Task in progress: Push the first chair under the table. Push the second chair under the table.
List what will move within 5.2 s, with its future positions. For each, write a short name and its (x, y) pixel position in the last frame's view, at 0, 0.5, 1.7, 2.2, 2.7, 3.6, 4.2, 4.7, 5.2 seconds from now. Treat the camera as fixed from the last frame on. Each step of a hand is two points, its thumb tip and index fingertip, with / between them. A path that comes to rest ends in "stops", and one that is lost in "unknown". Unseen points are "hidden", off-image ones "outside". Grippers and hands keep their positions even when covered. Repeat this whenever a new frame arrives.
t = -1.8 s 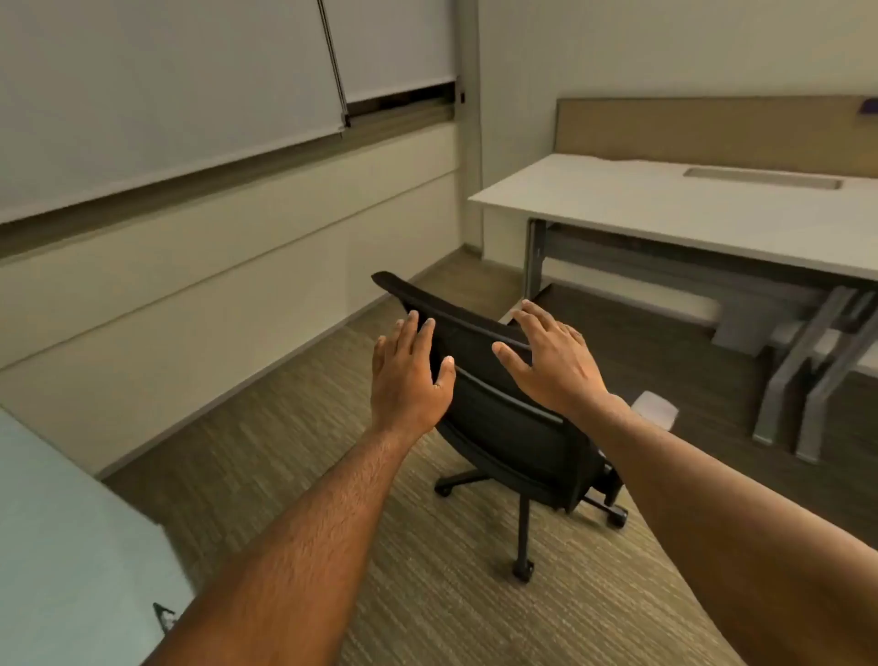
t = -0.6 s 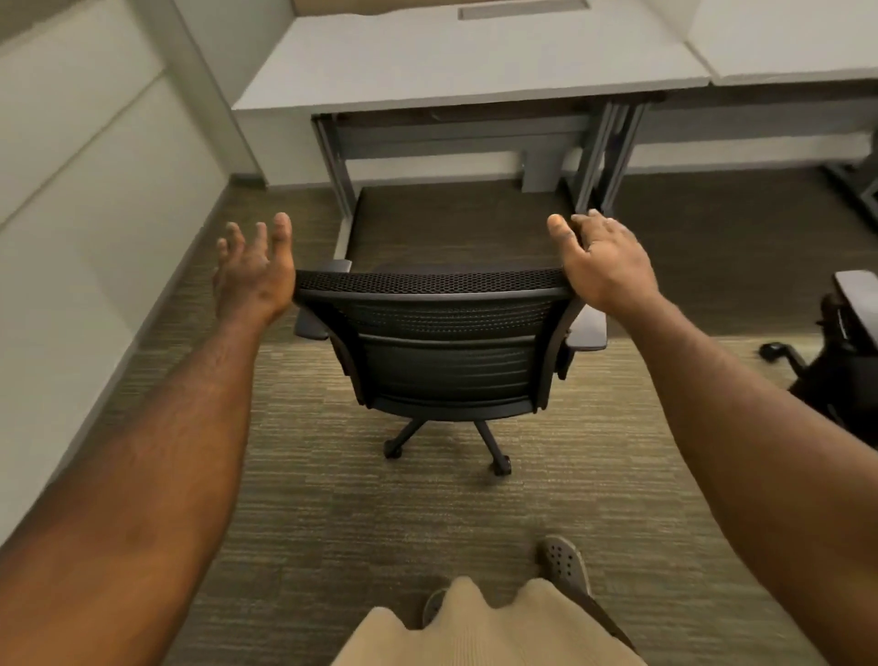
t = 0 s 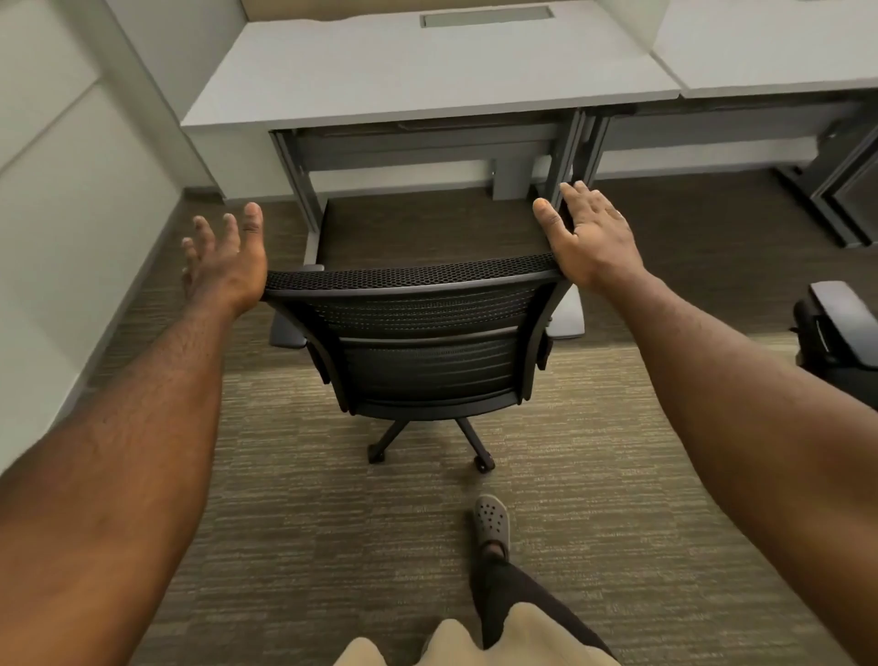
black mesh office chair: (428, 354) (444, 265) (439, 163) (452, 146) (400, 232) stops
black mesh office chair: (842, 343) (842, 343) (842, 343) (842, 343) (842, 343) (842, 343) (842, 343) (842, 343) outside
left hand: (256, 208)/(232, 213) (302, 147)/(279, 163) (369, 83)/(340, 123) (499, 46)/(479, 77) (697, 92)/(688, 77) outside outside outside outside
right hand: (540, 206)/(566, 185) (528, 142)/(544, 137) (508, 61)/(523, 75) (557, 49)/(566, 67) (736, 124)/(761, 133) outside outside outside outside

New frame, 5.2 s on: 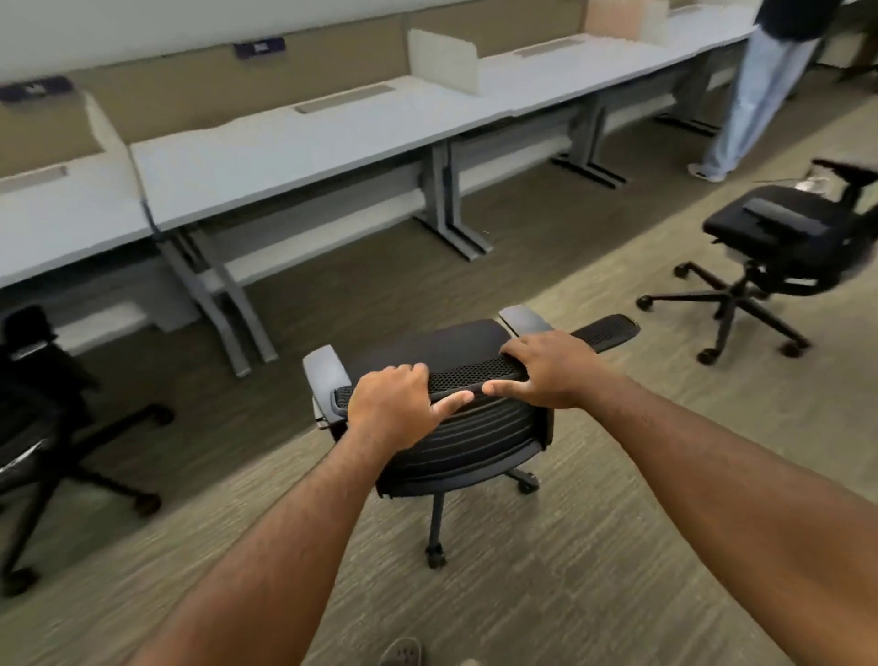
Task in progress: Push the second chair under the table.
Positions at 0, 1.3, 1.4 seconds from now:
black mesh office chair: (453, 426) (404, 322) (401, 314)
left hand: (473, 391)/(416, 394) (373, 208)/(345, 197) (369, 201)/(339, 191)
right hand: (484, 385)/(505, 356) (389, 209)/(399, 199) (387, 202)/(395, 191)

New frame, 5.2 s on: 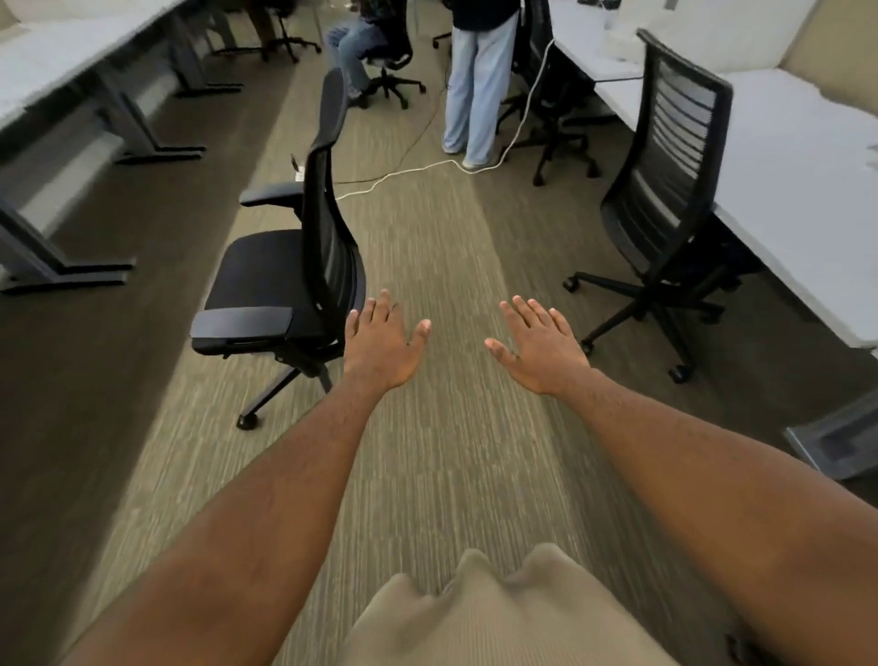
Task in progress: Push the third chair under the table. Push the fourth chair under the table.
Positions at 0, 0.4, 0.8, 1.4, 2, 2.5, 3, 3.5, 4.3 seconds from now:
black mesh office chair: (302, 275) (302, 275) (302, 275) (312, 253) (255, 245) (178, 231) (90, 205) (9, 174) outside
left hand: (423, 322)/(395, 303) (377, 204)/(348, 189) (350, 104)/(310, 103) (329, 101)/(275, 114) (240, 100)/(193, 126) (140, 105)/(101, 128) (31, 111)/(6, 144) outside outside
right hand: (491, 339)/(509, 300) (426, 245)/(435, 220) (379, 109)/(377, 94) (311, 81)/(304, 93) (234, 85)/(227, 97) (149, 91)/(142, 91) (52, 99)/(54, 107) outside outside

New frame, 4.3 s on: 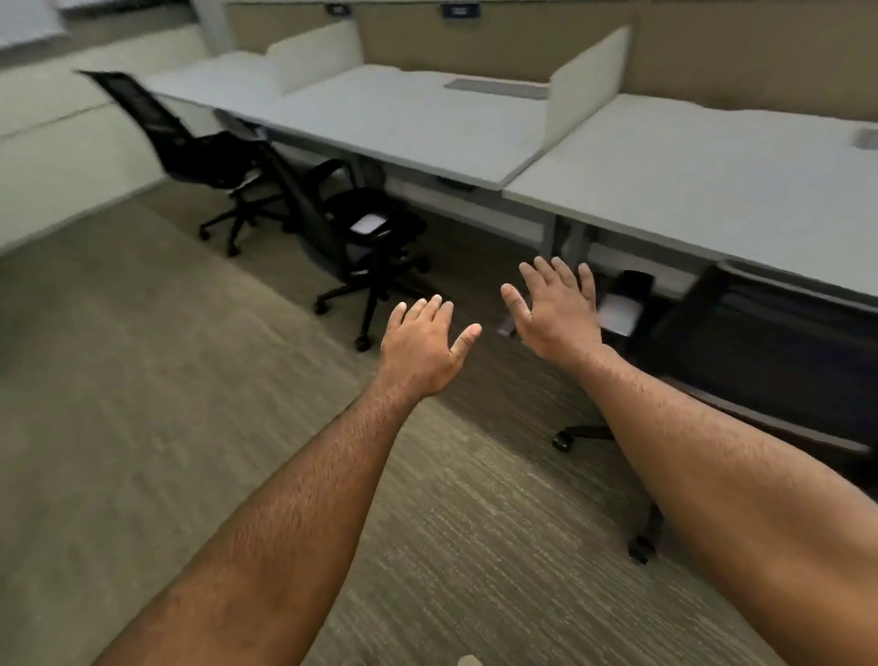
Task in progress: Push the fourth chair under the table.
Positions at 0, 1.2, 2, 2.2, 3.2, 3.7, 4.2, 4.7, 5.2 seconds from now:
black mesh office chair: (199, 154) (199, 154) (199, 154) (199, 154) (199, 154) (199, 154) (199, 154) (188, 140) (190, 134)
left hand: (484, 330)/(455, 305) outside outside outside outside (20, 117)/(18, 113) (53, 101)/(55, 94) (91, 57)/(93, 54) (120, 52)/(123, 53)
right hand: (520, 289)/(539, 268) (5, 294)/(26, 270) outside outside (12, 132)/(30, 126) (49, 121)/(68, 116) (76, 90)/(94, 86) (122, 50)/(140, 60) (145, 54)/(149, 65)

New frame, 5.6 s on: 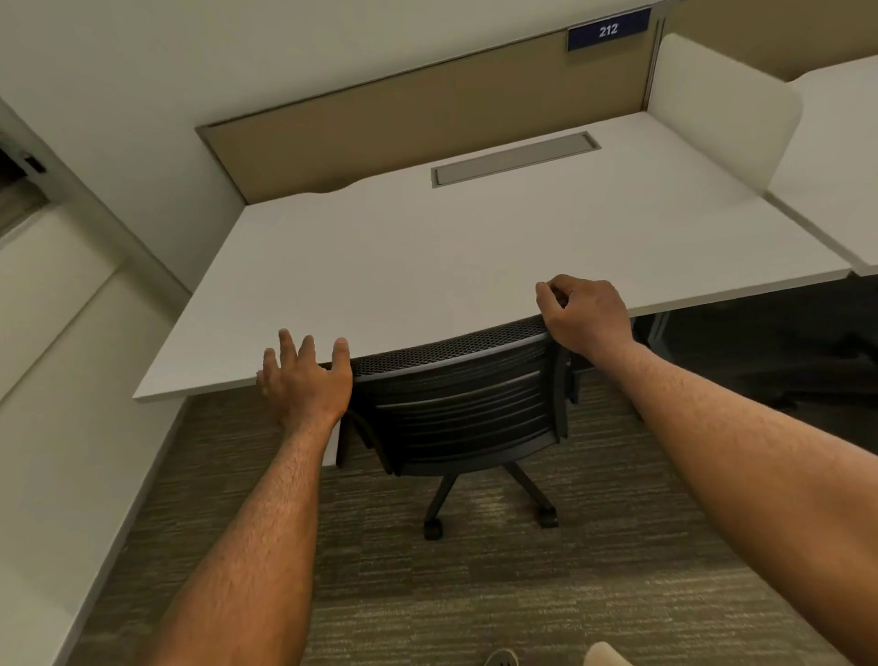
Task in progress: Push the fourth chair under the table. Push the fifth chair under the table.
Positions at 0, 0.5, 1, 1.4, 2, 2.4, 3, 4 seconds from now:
black mesh office chair: (464, 409) (465, 392) (413, 376) (529, 384) stops
black mesh office chair: (837, 378) (837, 378) (837, 378) (837, 378) (837, 378) (837, 378) (837, 378) outside
left hand: (339, 341)/(305, 337) (336, 318)/(308, 311) (527, 371)/(500, 316) (792, 537)/(756, 465) outside unknown
right hand: (540, 281)/(544, 303) (511, 271)/(535, 268) (600, 353)/(635, 330) outside unknown

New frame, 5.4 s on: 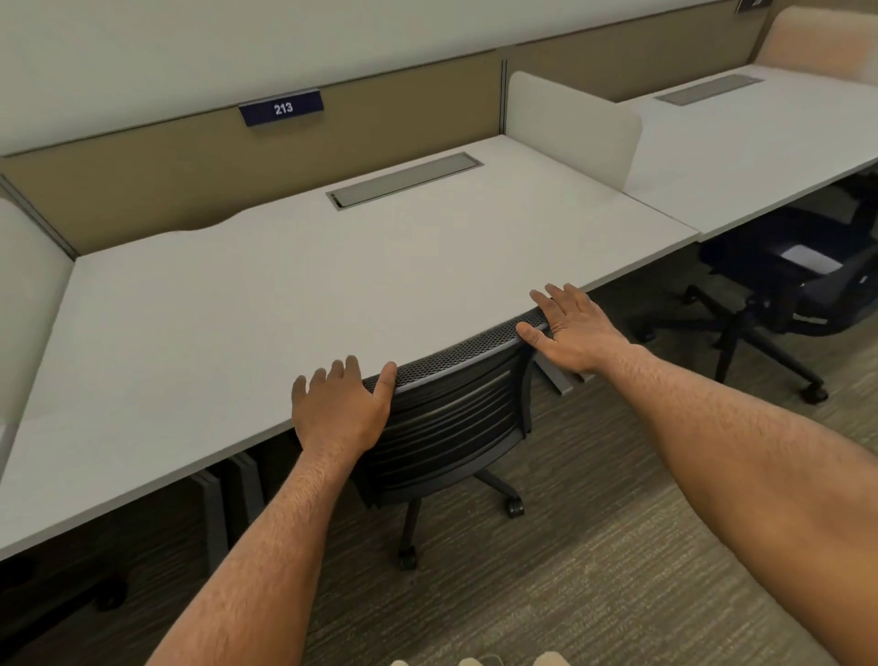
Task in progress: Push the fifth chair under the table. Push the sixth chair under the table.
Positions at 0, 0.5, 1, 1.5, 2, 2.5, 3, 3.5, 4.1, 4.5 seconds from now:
black mesh office chair: (446, 426) (453, 409) (435, 384) stops
left hand: (389, 364)/(347, 361) (435, 348)/(379, 329) (822, 426)/(761, 379) outside outside outside outside outside outside outside
right hand: (521, 325)/(536, 287) (565, 311)/(590, 275) outside outside outside outside outside outside outside outside

